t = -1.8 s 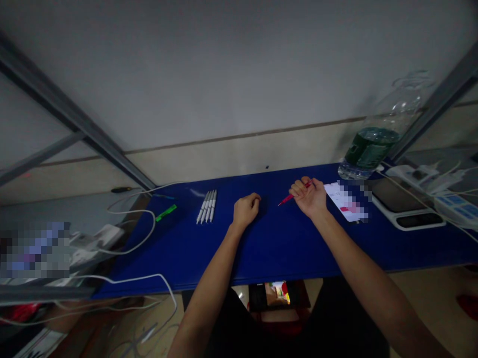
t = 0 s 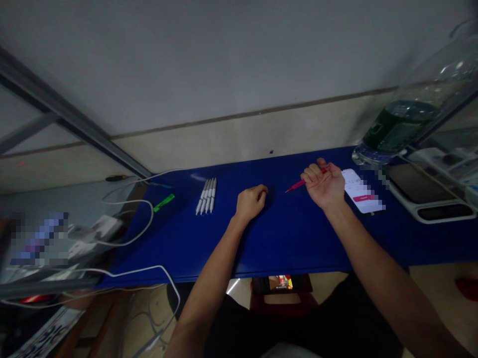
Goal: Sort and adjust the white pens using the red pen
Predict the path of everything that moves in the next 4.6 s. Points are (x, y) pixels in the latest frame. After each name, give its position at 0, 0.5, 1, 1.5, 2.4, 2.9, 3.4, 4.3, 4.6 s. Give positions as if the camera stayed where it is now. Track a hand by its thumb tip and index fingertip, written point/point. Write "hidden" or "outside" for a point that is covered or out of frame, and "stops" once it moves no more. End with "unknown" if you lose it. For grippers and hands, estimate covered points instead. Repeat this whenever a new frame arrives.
red pen: (306, 180) (304, 182) (303, 181) (295, 185) (259, 181) (244, 174) (241, 183) (216, 185) (218, 185)
left hand: (263, 193)/(268, 193) (263, 193)/(268, 193) (263, 193)/(268, 193) (281, 193)/(280, 188) (267, 181)/(268, 187) (245, 183)/(243, 180) (239, 189)/(238, 192) (213, 192)/(212, 192) (219, 185)/(200, 181)
right hand: (328, 158)/(325, 166) (323, 160)/(321, 168) (323, 159)/(318, 168) (310, 159)/(304, 170) (271, 190)/(274, 198) (273, 190)/(272, 194) (275, 190)/(272, 194) (275, 190)/(275, 198) (273, 191)/(274, 199)

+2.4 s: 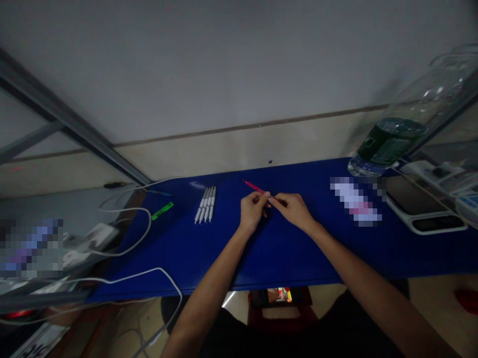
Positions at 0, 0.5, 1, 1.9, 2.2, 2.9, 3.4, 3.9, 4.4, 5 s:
red pen: (259, 191) (244, 184) (241, 192) (216, 194) (218, 194) (237, 191) (283, 206) (277, 208) (273, 209) (272, 207)
bunch of white pens: (206, 204) (206, 204) (206, 204) (206, 204) (206, 200) (227, 197) (274, 197) (276, 198) (270, 198) (271, 196)
left hand: (267, 191)/(267, 197) (245, 192)/(243, 189) (239, 199)/(238, 201) (213, 201)/(212, 201) (219, 194)/(200, 190) (237, 193)/(225, 189) (286, 209)/(283, 193) (266, 192)/(266, 181) (243, 189)/(251, 183) (247, 183)/(261, 182)
right hand: (271, 200)/(273, 208) (272, 200)/(272, 204) (274, 200)/(272, 204) (274, 200)/(274, 208) (273, 201)/(273, 208) (274, 200)/(272, 205) (293, 181)/(289, 188) (289, 184)/(285, 190) (293, 181)/(278, 181) (296, 181)/(279, 184)

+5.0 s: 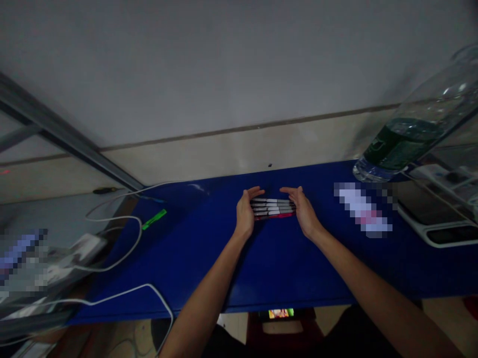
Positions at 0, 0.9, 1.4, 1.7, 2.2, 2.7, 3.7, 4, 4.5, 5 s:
red pen: (273, 217) (277, 206) (276, 208) (273, 208) (272, 201) (274, 207) stops
left hand: (246, 190)/(260, 189) (277, 212)/(273, 209) (278, 213)/(275, 210) (273, 213)/(274, 208) (269, 207)/(268, 207) (274, 212)/(268, 212) (272, 212)/(272, 206) stops
right hand: (299, 188)/(281, 191) (284, 198)/(281, 207) (280, 200)/(287, 215) (275, 210)/(273, 212) (278, 204)/(277, 207) (278, 202)/(281, 213) (275, 208)/(272, 204) (276, 204)/(276, 210) (277, 201)/(276, 208) (278, 201)/(275, 199)

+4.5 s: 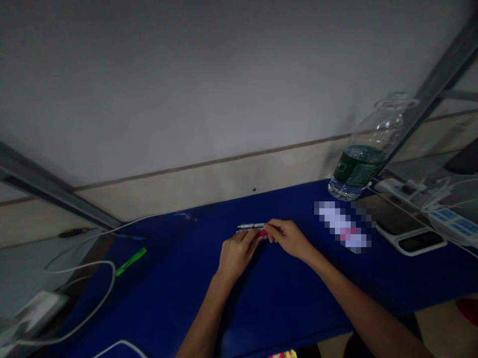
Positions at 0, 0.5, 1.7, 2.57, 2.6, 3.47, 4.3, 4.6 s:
red pen: (263, 233) (263, 232) (246, 227) (248, 226) (250, 226) (258, 226) stops
red pen barrel: hidden hidden (269, 227) (285, 217) (286, 217) hidden hidden hidden
left hand: (261, 239)/(260, 232) (260, 238)/(258, 234) (248, 228)/(242, 239) (248, 229)/(247, 231) (249, 229)/(248, 231) (248, 227)/(248, 237) (248, 225)/(252, 230) (247, 225)/(249, 231)
right hand: (265, 228)/(265, 235) (265, 229)/(262, 226) (268, 228)/(267, 223) (283, 216)/(283, 212) (281, 216)/(282, 213) (271, 222)/(273, 225) (274, 219)/(276, 228) (273, 221)/(276, 228)

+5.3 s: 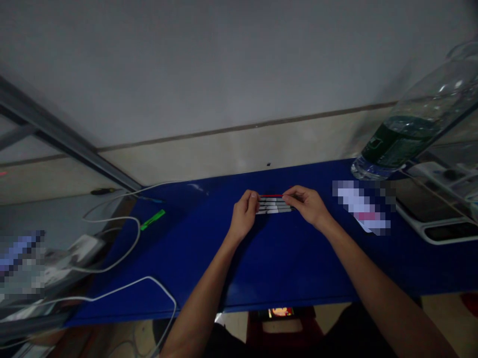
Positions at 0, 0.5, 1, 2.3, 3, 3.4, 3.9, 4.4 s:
red pen: (270, 196) (270, 196) (270, 196) (271, 196) (273, 198) (271, 207) stops
left hand: (256, 194)/(259, 202) (258, 196)/(259, 206) (258, 196)/(259, 206) (258, 197)/(260, 201) (266, 203)/(266, 205) (272, 210)/(272, 207) stops
right hand: (282, 198)/(284, 199) (283, 197)/(284, 198) (285, 193)/(286, 200) (286, 193)/(285, 199) (285, 193)/(284, 197) (276, 203)/(276, 207) (284, 196)/(282, 200) (279, 202)/(280, 209)

